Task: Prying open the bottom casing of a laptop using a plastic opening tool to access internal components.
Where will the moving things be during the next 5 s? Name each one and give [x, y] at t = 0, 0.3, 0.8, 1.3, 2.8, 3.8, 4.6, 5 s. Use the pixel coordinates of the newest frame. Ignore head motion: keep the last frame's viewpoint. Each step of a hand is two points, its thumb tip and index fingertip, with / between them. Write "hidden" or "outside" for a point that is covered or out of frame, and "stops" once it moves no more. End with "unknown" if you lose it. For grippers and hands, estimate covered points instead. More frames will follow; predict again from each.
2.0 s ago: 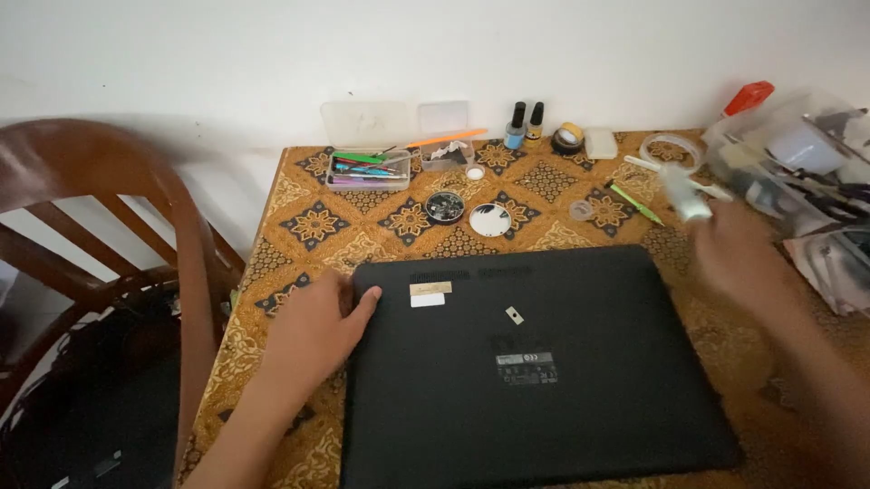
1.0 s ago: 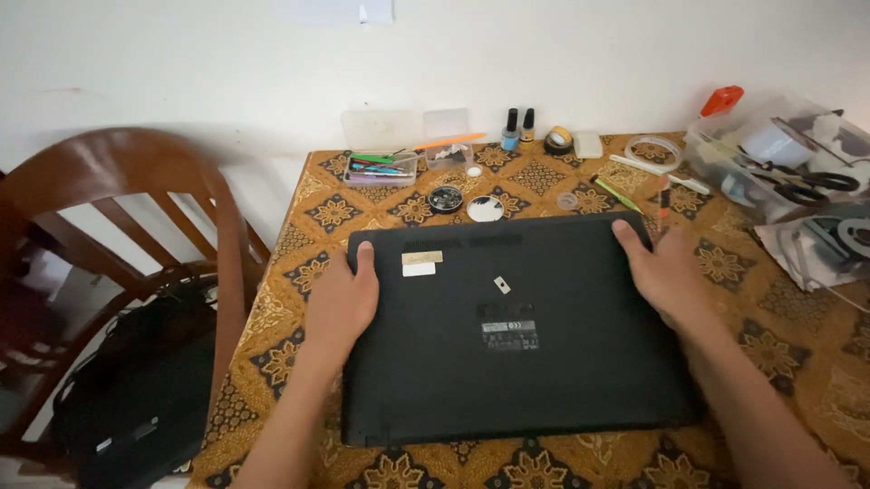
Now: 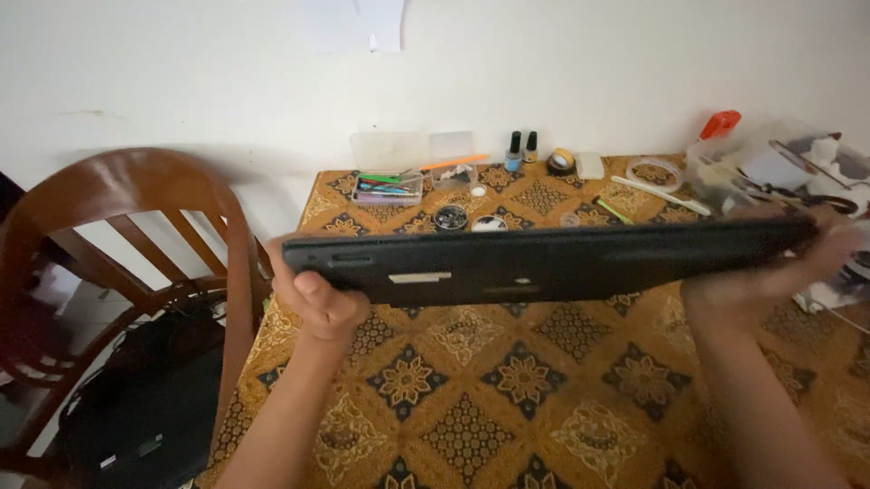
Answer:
black ASUS laptop: [544, 265] [539, 274] [525, 322] [523, 359] [513, 319] [510, 337] stops
flat metal pry tool with orange end: [810, 239] [824, 256] [807, 308] [719, 323] [685, 270] [714, 333] [710, 279] [505, 172]
left hand: [303, 280]/[324, 247] [312, 294]/[329, 253] [318, 360]/[335, 285] [317, 368]/[326, 360] [369, 313]/[363, 286] [431, 423]/[377, 323] [428, 435]/[376, 336] [442, 234]/[422, 191]
right hand: [848, 243]/[794, 237] [827, 263]/[776, 270] [843, 351]/[776, 312] [846, 387]/[818, 358] [647, 292]/[638, 289] [644, 351]/[683, 340] [646, 326]/[697, 252] [484, 240]/[507, 206]

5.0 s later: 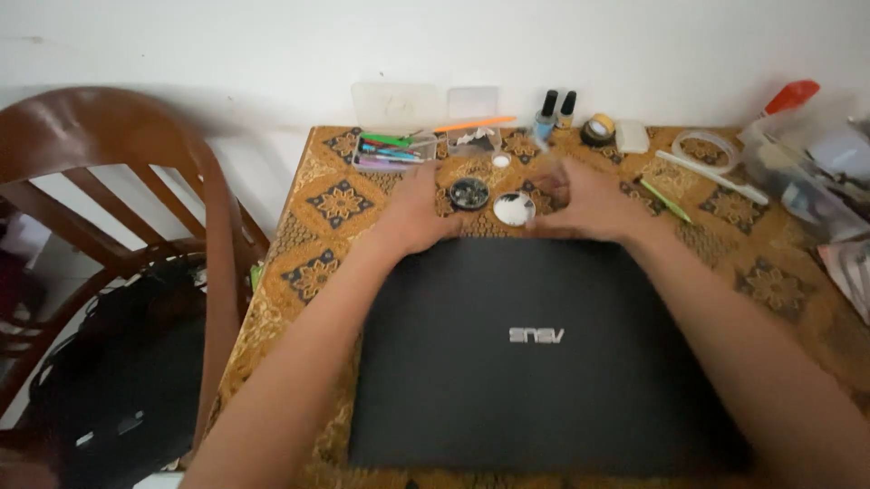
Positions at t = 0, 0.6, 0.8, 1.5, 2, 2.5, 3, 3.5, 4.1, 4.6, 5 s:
black ASUS laptop: [537, 348] [537, 348] [537, 348] [537, 348] [537, 348] [537, 348] [537, 348] [537, 348] [537, 348] [554, 341] [562, 346]
flat metal pry tool with orange end: [545, 147] [575, 146] [674, 164] outside outside [604, 179] [665, 176] [813, 378] [850, 428] [834, 417] [844, 419]
round tin of dark screws: [468, 194] [498, 192] [567, 203] [743, 266] [751, 279] stops
shiny round tin lid with screws: [514, 209] [563, 201] [641, 211] [814, 318] [813, 326] stops
light green pen-shaped tool: [666, 201] [666, 201] [666, 201] [666, 201] [666, 201] [672, 185] [678, 170] [707, 186] stops
left hand: [464, 217]/[440, 163] [506, 206]/[500, 154] [577, 221]/[573, 152] [758, 294]/[774, 234] [721, 416]/[710, 316] [527, 476]/[524, 385] [444, 470]/[445, 382] [444, 476]/[444, 399] [443, 474]/[446, 396] [441, 466]/[445, 388] [439, 301]/[440, 274]
right hand: [515, 229]/[541, 187] [553, 225]/[590, 192] [627, 237]/[671, 204] [786, 338]/[859, 327] [798, 352]/[841, 355] [606, 212]/[633, 215] [679, 212]/[695, 211] [751, 409]/[785, 423] [763, 452]/[751, 394] [728, 449]/[760, 437] [739, 452]/[741, 390]

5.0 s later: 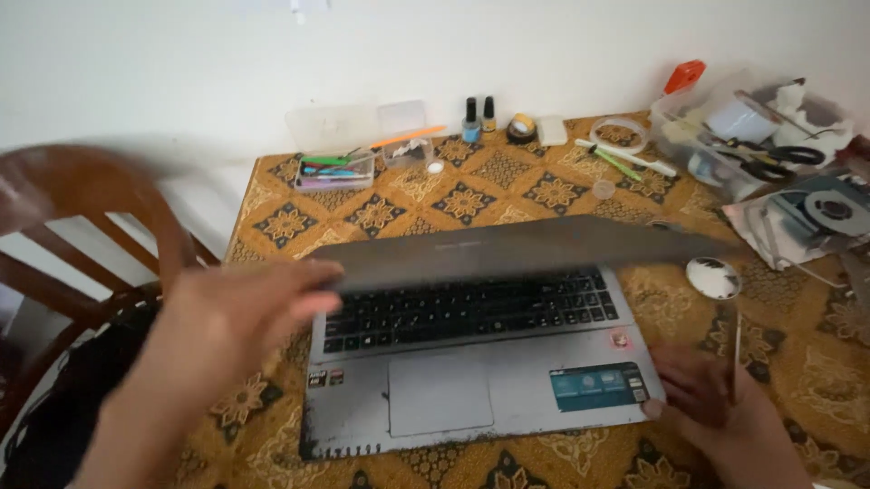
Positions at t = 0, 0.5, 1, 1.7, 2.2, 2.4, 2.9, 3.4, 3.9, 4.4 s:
black ASUS laptop: [473, 326] [480, 320] [477, 319] [484, 320] [492, 320] [484, 322] [493, 319] [487, 318] [477, 319] [477, 324]
flat metal pry tool with orange end: [735, 356] [816, 311] outside outside outside [793, 216] [773, 197] [709, 208] [689, 173] [676, 208]
left hand: [327, 294]/[338, 273] [313, 290]/[322, 259] [312, 286]/[324, 255] [314, 293]/[326, 261] [640, 248]/[620, 245] [695, 235]/[655, 240] [667, 214]/[678, 216] [655, 213]/[660, 209] [683, 220]/[648, 215] [619, 248]/[633, 199]
right hand: [652, 402]/[655, 346] [662, 335]/[683, 315] [702, 275]/[776, 328] [720, 244]/[798, 277] [726, 240]/[809, 249] [692, 245]/[689, 216] [668, 222]/[736, 226] [659, 226]/[699, 238] [638, 214]/[679, 230] [612, 223]/[643, 224]

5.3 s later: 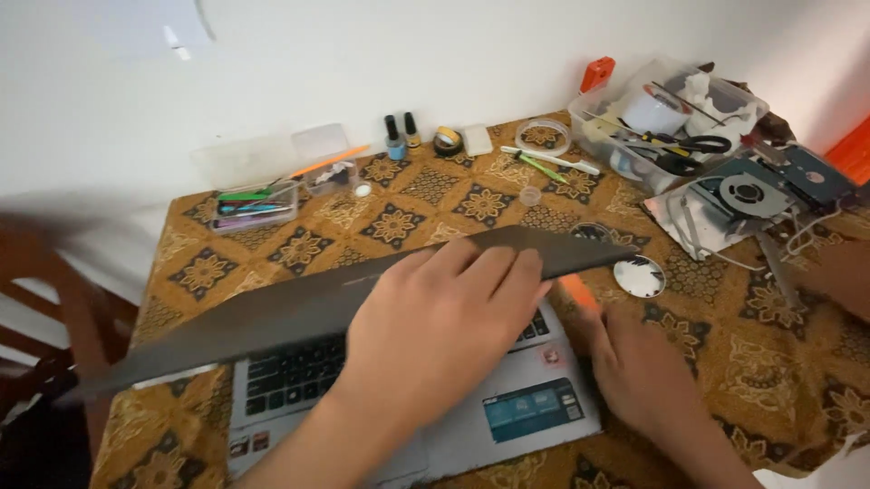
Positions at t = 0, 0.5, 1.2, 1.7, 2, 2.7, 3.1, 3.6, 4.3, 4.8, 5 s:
black ASUS laptop: [401, 350] [421, 306] [415, 306] [415, 306] [411, 310] [416, 313] [415, 315] [421, 312] [422, 308] [428, 297] [428, 296]
flat metal pry tool with orange end: [571, 287] [610, 301] stops
left hand: [547, 280]/[509, 283] [545, 327]/[541, 272] [554, 341]/[541, 287] [492, 317]/[490, 284] [439, 335]/[439, 298] [509, 331]/[531, 271] [536, 348]/[544, 295] [534, 350]/[538, 298] [575, 294]/[561, 265] [577, 270]/[570, 259] [578, 270]/[569, 262]
right hand: [582, 311]/[599, 348] [623, 298]/[630, 265] [607, 300]/[600, 258] [631, 281]/[603, 251] [631, 276]/[613, 256] [627, 280]/[618, 242] [606, 310]/[641, 284] [617, 302]/[643, 287] [613, 290]/[643, 278] [615, 281]/[651, 274] [617, 280]/[650, 272]

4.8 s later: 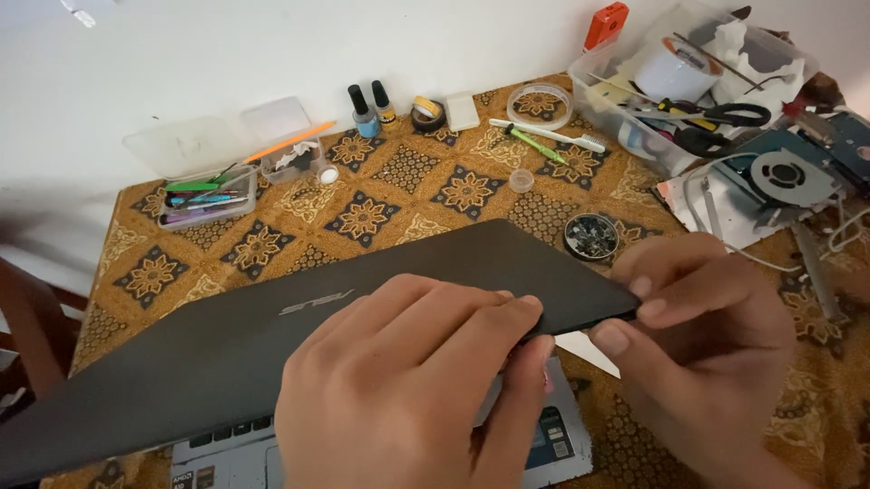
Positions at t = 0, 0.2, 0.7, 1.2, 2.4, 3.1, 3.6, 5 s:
black ASUS laptop: [356, 353] [357, 351] [357, 351] [355, 352] [352, 352] [349, 367] [362, 363] [379, 363]
left hand: [550, 331]/[544, 305] [552, 332]/[543, 310] [557, 327]/[548, 315] [564, 337]/[553, 309] [565, 326]/[553, 312] [559, 332]/[543, 323] [564, 339]/[546, 293] [480, 269]/[499, 299]
right hand: [609, 322]/[657, 317] [611, 321]/[657, 314] [609, 319]/[659, 314] [616, 319]/[666, 313] [612, 317]/[625, 256] [590, 264]/[555, 249] [587, 270]/[557, 245] [543, 246]/[538, 238]

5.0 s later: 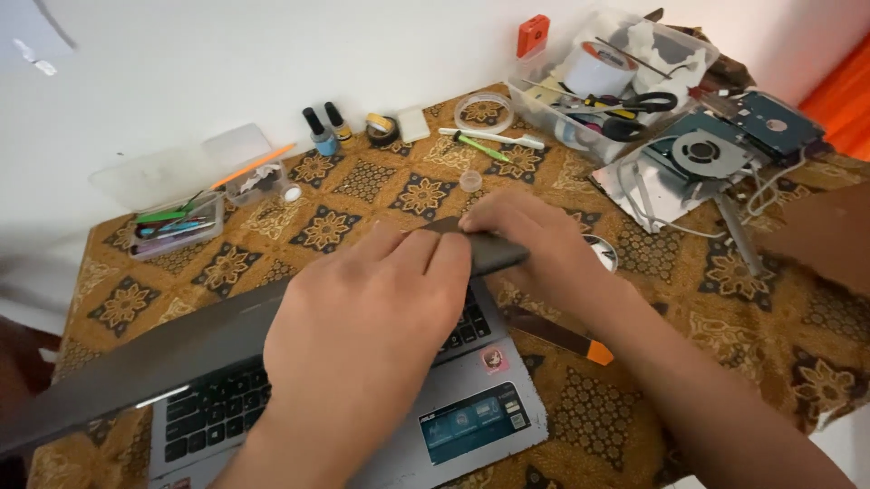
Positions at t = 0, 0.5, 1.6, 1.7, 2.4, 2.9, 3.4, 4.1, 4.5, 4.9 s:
black ASUS laptop: [326, 356] [322, 364] [315, 370] [318, 372] [315, 373] [317, 370] [306, 305] [309, 288] [323, 287] [322, 283]
left hand: [410, 260]/[426, 284] [396, 262]/[416, 272] [390, 268]/[412, 280] [394, 263]/[412, 280] [396, 267]/[416, 277] [398, 256]/[420, 257] [417, 100]/[357, 100] [442, 106]/[438, 43] [438, 167]/[431, 183] [425, 140]/[409, 85]
right hand: [477, 238]/[470, 230] [477, 229]/[456, 221] [484, 232]/[466, 227] [480, 230]/[473, 233] [471, 251]/[466, 243] [464, 274]/[478, 279] [440, 280]/[442, 251] [434, 284]/[442, 254] [435, 287]/[444, 257] [433, 294]/[444, 263]

